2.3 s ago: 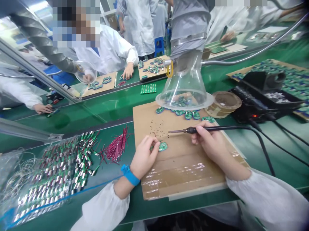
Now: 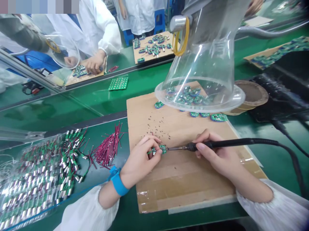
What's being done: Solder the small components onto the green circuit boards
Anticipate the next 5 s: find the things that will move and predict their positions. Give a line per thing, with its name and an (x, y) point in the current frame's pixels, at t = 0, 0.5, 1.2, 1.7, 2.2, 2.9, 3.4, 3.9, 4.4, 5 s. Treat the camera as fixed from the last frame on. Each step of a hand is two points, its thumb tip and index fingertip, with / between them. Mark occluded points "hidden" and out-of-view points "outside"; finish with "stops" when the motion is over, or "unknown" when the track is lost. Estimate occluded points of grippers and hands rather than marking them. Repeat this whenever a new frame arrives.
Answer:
black soldering iron: (205, 146) (203, 146) (207, 143) (204, 146) (205, 149) (214, 138) (239, 134) (288, 153) (279, 153) (279, 155)
green circuit board with wired component: (162, 150) (162, 150) (163, 148) (163, 148) (163, 149) (162, 150) (113, 98) (91, 89) stops
pile of green circuit boards: (189, 99) (189, 99) (189, 99) (189, 99) (189, 99) (189, 99) (189, 99) (192, 99) (198, 104) (175, 121)
left hand: (158, 151)/(160, 154) (158, 151)/(159, 154) (159, 149)/(160, 152) (160, 152)/(161, 154) (160, 152)/(160, 154) (158, 151)/(159, 153) (116, 106)/(116, 97) (192, 97)/(192, 89) (206, 125)/(209, 106) (181, 121)/(184, 106)
right hand: (197, 143)/(198, 146) (193, 145)/(195, 147) (202, 139)/(203, 143) (197, 143)/(197, 146) (195, 147)/(196, 148) (211, 133)/(209, 137) (236, 127)/(227, 126) (269, 138)/(262, 129) (258, 140)/(259, 129) (260, 139)/(257, 129)

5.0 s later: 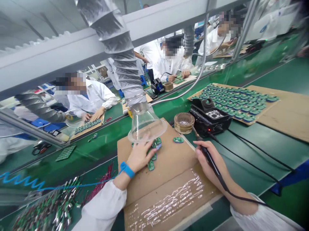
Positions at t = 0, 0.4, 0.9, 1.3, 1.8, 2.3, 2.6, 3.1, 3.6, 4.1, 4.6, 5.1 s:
black soldering iron: (209, 157) (186, 149) (166, 162) (169, 156) (148, 183) (153, 179) (159, 169) (165, 169) (167, 172) stops
small green circuit board: hidden hidden (146, 187) (145, 182) (142, 174) (142, 178) stops
left hand: (155, 149)/(155, 137) (143, 162)/(142, 150) (141, 186)/(146, 186) (115, 172)/(115, 168) (101, 172)/(103, 172) (130, 184)/(132, 183) (137, 183)/(138, 187) (137, 185)/(138, 186) (139, 187)/(138, 191) stops
right hand: (196, 149)/(193, 143) (181, 150)/(174, 142) (160, 162)/(154, 155) (165, 157)/(158, 153) (141, 183)/(134, 177) (147, 179)/(140, 176) (155, 171)/(151, 163) (160, 169)/(160, 169) (161, 173)/(162, 172) (160, 175)/(160, 174) stops

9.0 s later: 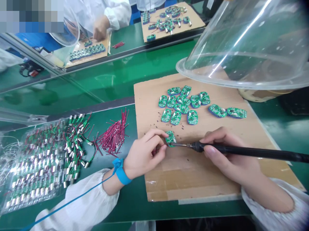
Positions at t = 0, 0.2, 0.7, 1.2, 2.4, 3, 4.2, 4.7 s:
black soldering iron: (222, 149) (222, 149) (237, 143) (230, 147) (224, 153) (226, 153) (231, 147) (229, 149)
left hand: (163, 148)/(162, 151) (163, 148)/(162, 151) (162, 146)/(161, 149) (162, 146)/(162, 149) (162, 145)/(161, 149) (161, 144)/(161, 147) stops
right hand: (203, 145)/(204, 145) (203, 146)/(204, 144) (225, 137)/(227, 136) (212, 143)/(215, 140) (203, 152)/(204, 148) (207, 151)/(208, 146) (215, 143)/(217, 140) (211, 145)/(213, 143)

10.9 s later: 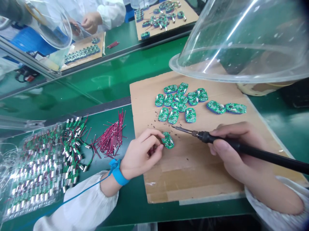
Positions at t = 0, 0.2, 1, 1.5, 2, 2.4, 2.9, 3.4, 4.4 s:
black soldering iron: (230, 144) (227, 144) (219, 148) (240, 139) (244, 147) (225, 153) (220, 153) stops
right hand: (211, 141)/(215, 136) (207, 143)/(210, 136) (199, 145)/(199, 141) (225, 135)/(229, 129) (233, 140)/(226, 141) (208, 151)/(206, 148) (204, 153)/(202, 148) (203, 155)/(202, 148) (207, 152)/(205, 147)

